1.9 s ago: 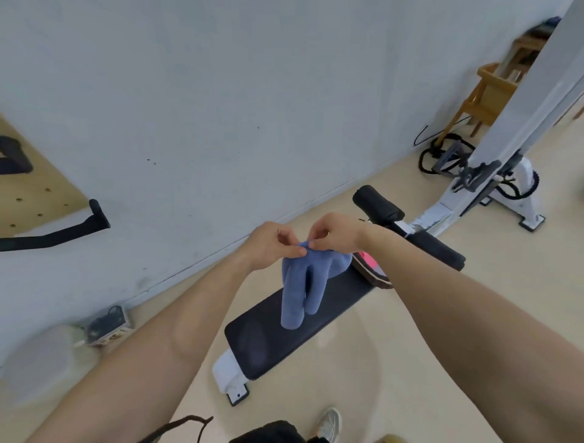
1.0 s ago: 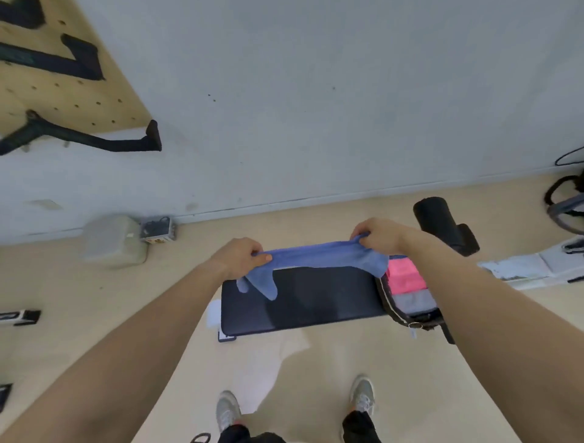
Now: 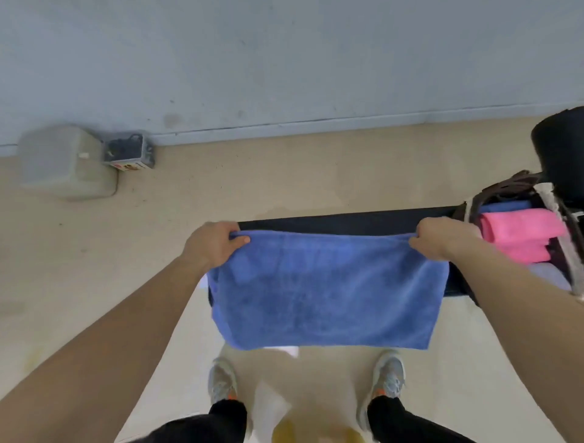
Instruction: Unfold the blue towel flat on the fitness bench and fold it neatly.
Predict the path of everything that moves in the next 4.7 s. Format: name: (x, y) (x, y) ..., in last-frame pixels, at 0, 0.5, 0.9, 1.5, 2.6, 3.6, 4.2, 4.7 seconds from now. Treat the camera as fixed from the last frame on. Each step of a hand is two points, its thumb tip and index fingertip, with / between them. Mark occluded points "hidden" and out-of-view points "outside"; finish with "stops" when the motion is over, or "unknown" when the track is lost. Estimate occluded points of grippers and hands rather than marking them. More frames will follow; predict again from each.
blue towel: (327, 289) (318, 266) (313, 302) (320, 285) (321, 270) (349, 280) (368, 283) (341, 286)
left hand: (244, 237)/(232, 246) (261, 214)/(252, 212) (246, 282)/(238, 265) (210, 289)/(202, 279) (208, 264)/(203, 256) (404, 218)/(409, 221) (425, 201)/(429, 201) (335, 236)/(338, 226)
right hand: (416, 235)/(423, 245) (396, 203)/(401, 199) (378, 263)/(383, 249) (287, 302)/(284, 284) (266, 287)/(266, 260) (417, 273)/(418, 269) (448, 290)/(445, 286) (365, 278)/(369, 271)

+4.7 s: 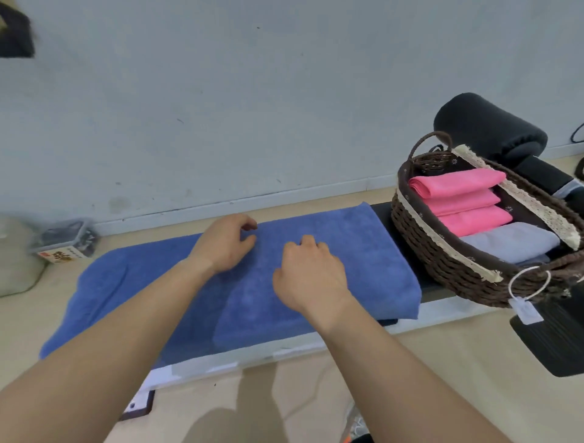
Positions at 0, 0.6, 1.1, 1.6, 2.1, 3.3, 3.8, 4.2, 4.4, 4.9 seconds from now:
blue towel: (251, 283) (211, 289) (157, 299) (164, 304) (208, 281) (214, 280) (275, 270) (305, 277) (306, 277) (299, 285)
left hand: (251, 236)/(255, 227) (77, 297)/(71, 318) (58, 308)/(56, 328) (55, 293)/(66, 315) (98, 256)/(95, 257) (117, 195)/(138, 190) (287, 161)/(292, 160) (334, 195)/(336, 192) (342, 209)/(331, 202) (326, 236)/(322, 226)
right hand: (283, 264)/(290, 258) (89, 333)/(97, 319) (80, 329)/(77, 341) (78, 325)/(84, 335) (83, 341)/(82, 339) (156, 286)/(151, 295) (340, 265)/(346, 270) (381, 293)/(386, 290) (374, 276)/(380, 274) (332, 236)/(334, 214)

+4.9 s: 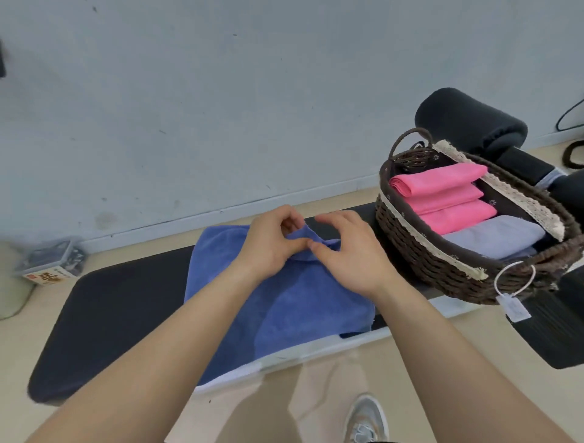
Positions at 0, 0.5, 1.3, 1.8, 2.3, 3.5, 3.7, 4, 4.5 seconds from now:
blue towel: (278, 297) (242, 319) (256, 310) (235, 315) (96, 374) (176, 302) (176, 318) (180, 317) (168, 324)
left hand: (309, 243)/(303, 232) (271, 250)/(273, 245) (266, 268)/(260, 262) (151, 263)/(154, 270) outside/(5, 263) (111, 259)/(108, 258) (110, 314)/(111, 306) (113, 341)/(124, 335) (159, 285)/(166, 282)
right hand: (313, 243)/(315, 219) (281, 250)/(280, 250) (308, 249)/(308, 248) (327, 232)/(330, 235) (286, 210)/(287, 214) (289, 239)/(289, 242) (297, 284)/(296, 285) (303, 305)/(299, 304) (249, 279)/(248, 265)

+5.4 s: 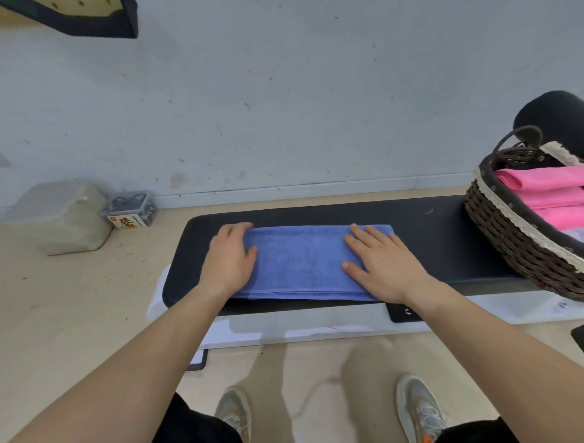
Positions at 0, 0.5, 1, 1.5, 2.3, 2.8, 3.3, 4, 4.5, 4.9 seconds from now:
blue towel: (308, 261) (309, 261) (315, 264) (355, 268) (345, 259) (341, 258) (335, 267) (338, 255) (342, 259) (353, 262)
left hand: (254, 244)/(247, 223) (254, 245)/(241, 245) (298, 202)/(292, 191) (370, 236)/(371, 225) (338, 243)/(338, 218) (318, 246)/(297, 238) (322, 242)/(326, 233) (312, 240)/(309, 226) (314, 247)/(316, 237) (323, 275)/(330, 265)
right hand: (344, 260)/(347, 232) (318, 280)/(314, 254) (313, 252)/(314, 240) (379, 272)/(378, 243) (356, 257)/(364, 225) (355, 243)/(358, 214) (345, 248)/(336, 222) (363, 243)/(361, 236) (372, 246)/(366, 238) (399, 268)/(382, 256)

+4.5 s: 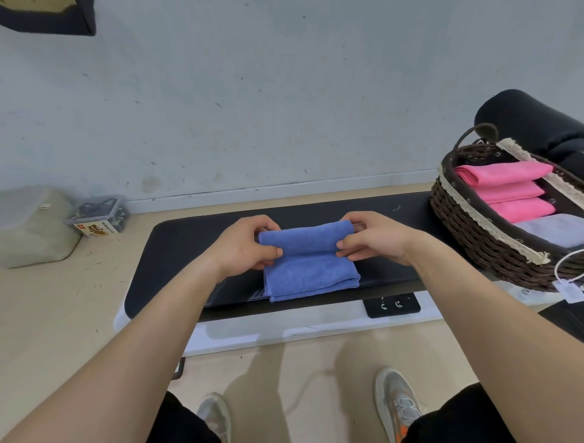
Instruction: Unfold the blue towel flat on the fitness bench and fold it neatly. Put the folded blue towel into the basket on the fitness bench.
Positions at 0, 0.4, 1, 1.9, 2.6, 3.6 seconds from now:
blue towel: (308, 260) (319, 263) (311, 260) (326, 268) (550, 180) (532, 215)
left hand: (280, 250)/(281, 239) (290, 277)/(296, 267) (302, 260)/(292, 260) (323, 274)/(312, 253) (534, 163)/(501, 143) (513, 204)/(496, 172)
right hand: (338, 246)/(333, 238) (365, 266)/(347, 255) (327, 264)/(324, 231) (337, 282)/(337, 247) (583, 168)/(576, 156) (545, 200)/(516, 173)

